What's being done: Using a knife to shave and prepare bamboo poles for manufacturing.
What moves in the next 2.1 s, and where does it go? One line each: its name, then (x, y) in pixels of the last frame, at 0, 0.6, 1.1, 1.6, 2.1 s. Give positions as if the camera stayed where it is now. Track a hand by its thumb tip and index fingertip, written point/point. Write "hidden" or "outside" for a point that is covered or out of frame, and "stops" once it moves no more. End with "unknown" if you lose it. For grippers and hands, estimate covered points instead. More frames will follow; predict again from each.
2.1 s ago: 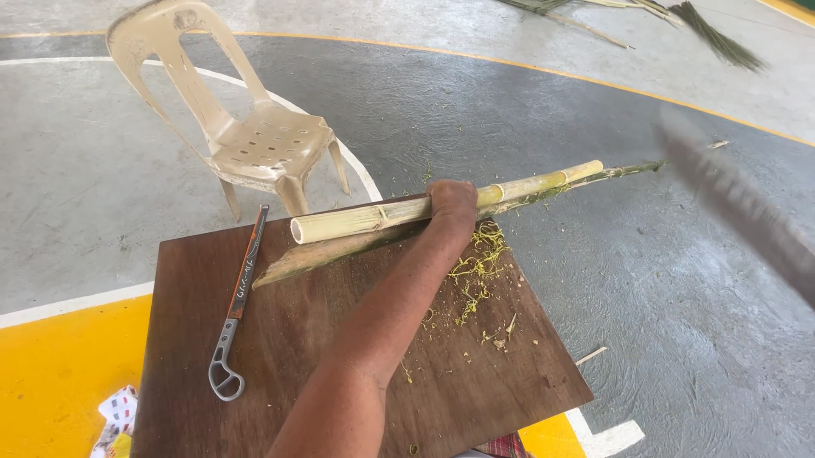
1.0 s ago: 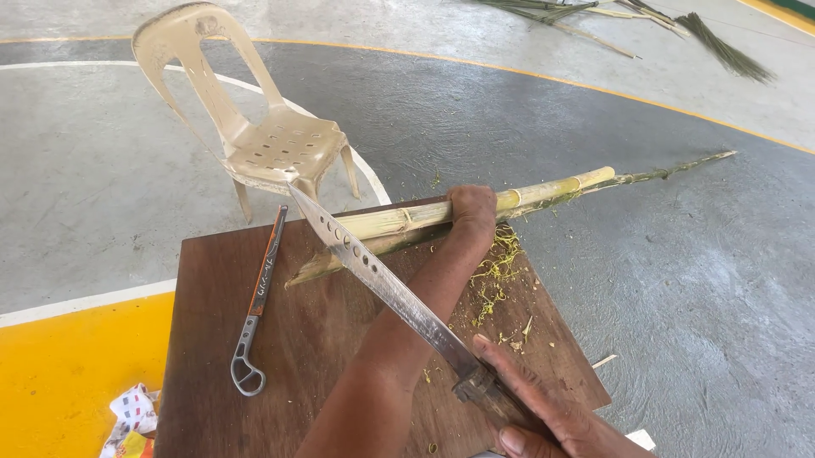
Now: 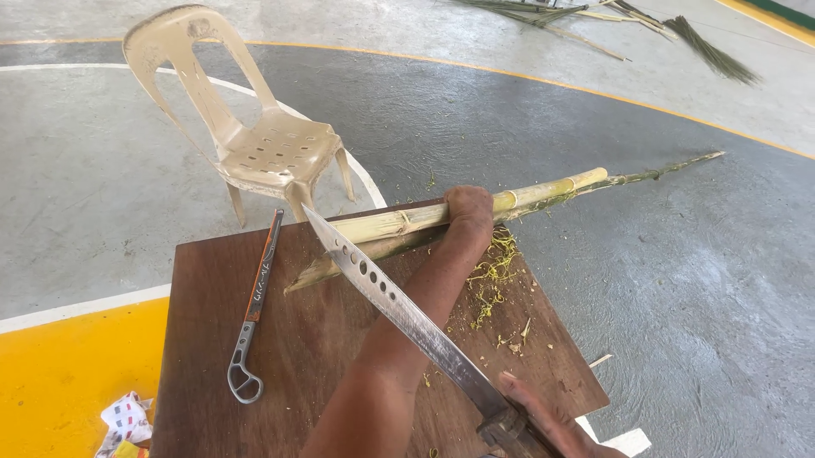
machete with perforated blade: (433, 343) (432, 345) (422, 331) (479, 351) (709, 388)
right hand: (516, 453)/(511, 377) (516, 421)/(505, 385) (506, 447)/(499, 366) (600, 453)/(591, 395) (714, 418)/(739, 388)

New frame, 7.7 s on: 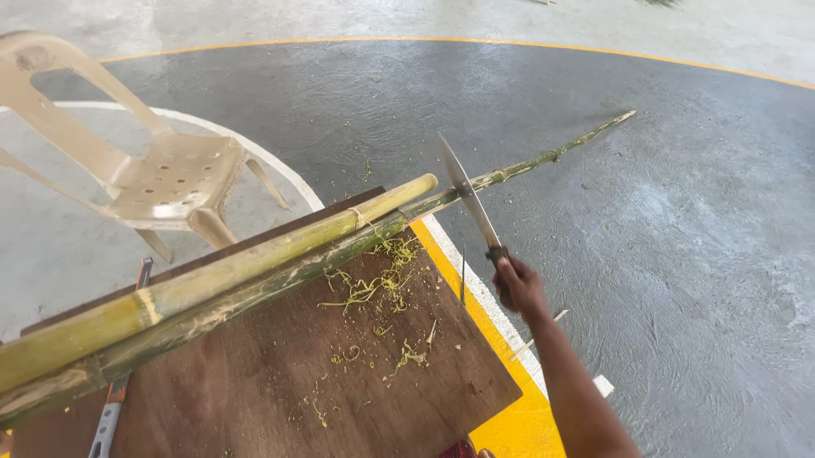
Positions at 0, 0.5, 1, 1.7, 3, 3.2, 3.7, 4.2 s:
machete with perforated blade: (481, 223) (522, 375) (531, 296) (366, 374) (370, 398) stops
short pale shaved bamboo tube: hidden hidden (281, 266) (292, 263) (623, 260) (551, 226) (457, 235) (469, 231)
long green bamboo pole: hidden hidden (375, 234) (380, 239) (363, 224) (316, 252) (314, 269) hidden
right hand: (502, 260)/(495, 256) (516, 378)/(515, 367) (562, 331)/(566, 304) (419, 390)/(418, 334) (698, 262)/(687, 265) (602, 217)/(598, 218) (499, 215)/(498, 219) (493, 208)/(495, 210)

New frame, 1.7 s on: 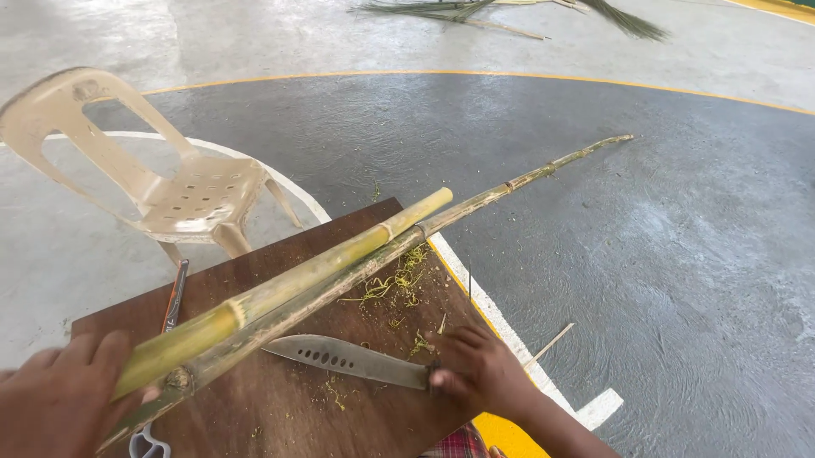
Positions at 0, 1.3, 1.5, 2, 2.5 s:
machete with perforated blade: (382, 368) (386, 390) stops
short pale shaved bamboo tube: (312, 271) (617, 265) (550, 236) (463, 249) (474, 244)
long green bamboo pole: (392, 249) (377, 235) (334, 261) (328, 282) hidden
left hand: (157, 391)/(117, 363) (241, 312)/(227, 283) (13, 423)/(32, 378) outside unknown
right hand: (431, 384)/(429, 333) (686, 264)/(676, 268) (596, 226)/(593, 228) (501, 229)/(500, 233) (496, 222)/(498, 224)

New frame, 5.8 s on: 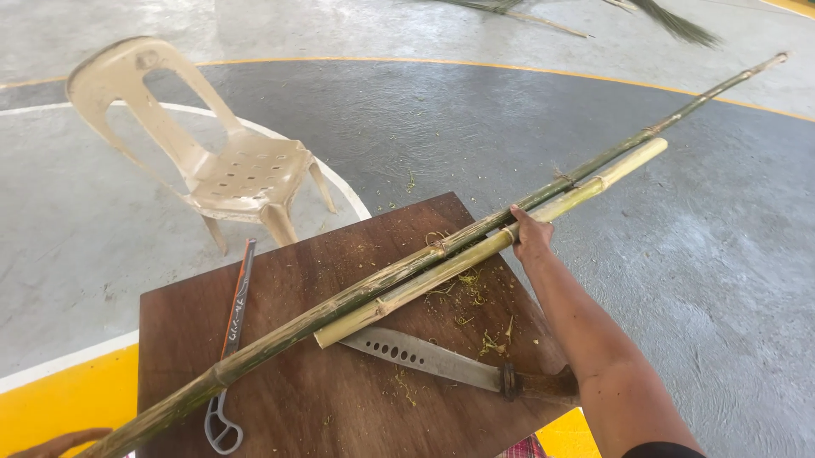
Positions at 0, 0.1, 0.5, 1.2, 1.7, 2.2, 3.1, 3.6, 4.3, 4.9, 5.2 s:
short pale shaved bamboo tube: (499, 240) (498, 241) (502, 234) (499, 232) (516, 233) (515, 233) (508, 224) (503, 226) stops
long green bamboo pole: hidden hidden (427, 249) (421, 250) (423, 250) (426, 249) (439, 237) stops
right hand: (515, 207)/(525, 213) (513, 207)/(525, 215) (513, 202)/(526, 207) (510, 202)/(528, 211) (531, 206)/(534, 214) (532, 206)/(536, 213) (525, 198)/(540, 210) (522, 197)/(544, 210) (520, 199)/(537, 209) stops

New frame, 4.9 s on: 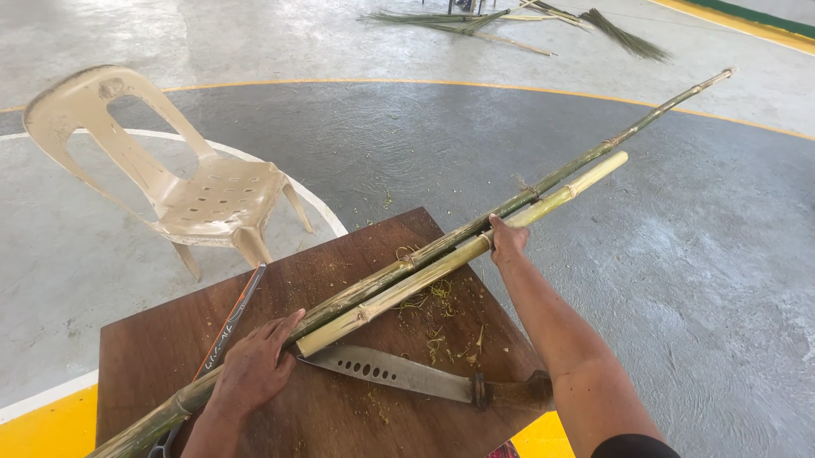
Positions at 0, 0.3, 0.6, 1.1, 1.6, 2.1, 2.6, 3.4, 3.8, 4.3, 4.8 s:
short pale shaved bamboo tube: (476, 246) (481, 249) (480, 248) (482, 249) (514, 266) (539, 289) (524, 310) (514, 313) (507, 305) (486, 281) (501, 290)
left hand: (290, 355)/(299, 304) (294, 349)/(302, 308) (292, 350)/(298, 308) (300, 342)/(295, 315) (302, 339)/(289, 320) (298, 337)/(284, 324) (308, 337)/(286, 322) (313, 341)/(283, 316) (308, 329)/(283, 322) (303, 320)/(281, 314) (280, 304)/(276, 318)
right hand: (493, 216)/(510, 225) (495, 218)/(510, 222) (493, 219)/(511, 225) (494, 222)/(513, 230) (535, 239)/(536, 242) (564, 273)/(563, 280) (548, 315)/(538, 314) (542, 328)/(523, 336) (562, 328)/(567, 324) (463, 279)/(477, 251) (464, 275)/(469, 247)

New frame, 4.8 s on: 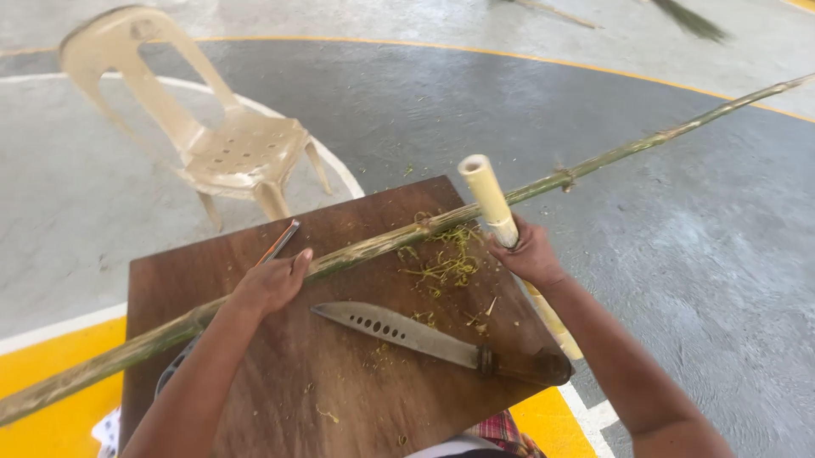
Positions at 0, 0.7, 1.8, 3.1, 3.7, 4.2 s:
short pale shaved bamboo tube: (522, 261) (507, 197) (505, 199) (492, 198) stops
long green bamboo pole: (424, 228) (404, 245) stops
right hand: (487, 242)/(494, 215) (412, 241)/(396, 235) (409, 252)/(400, 231) (401, 255)/(392, 227) stops

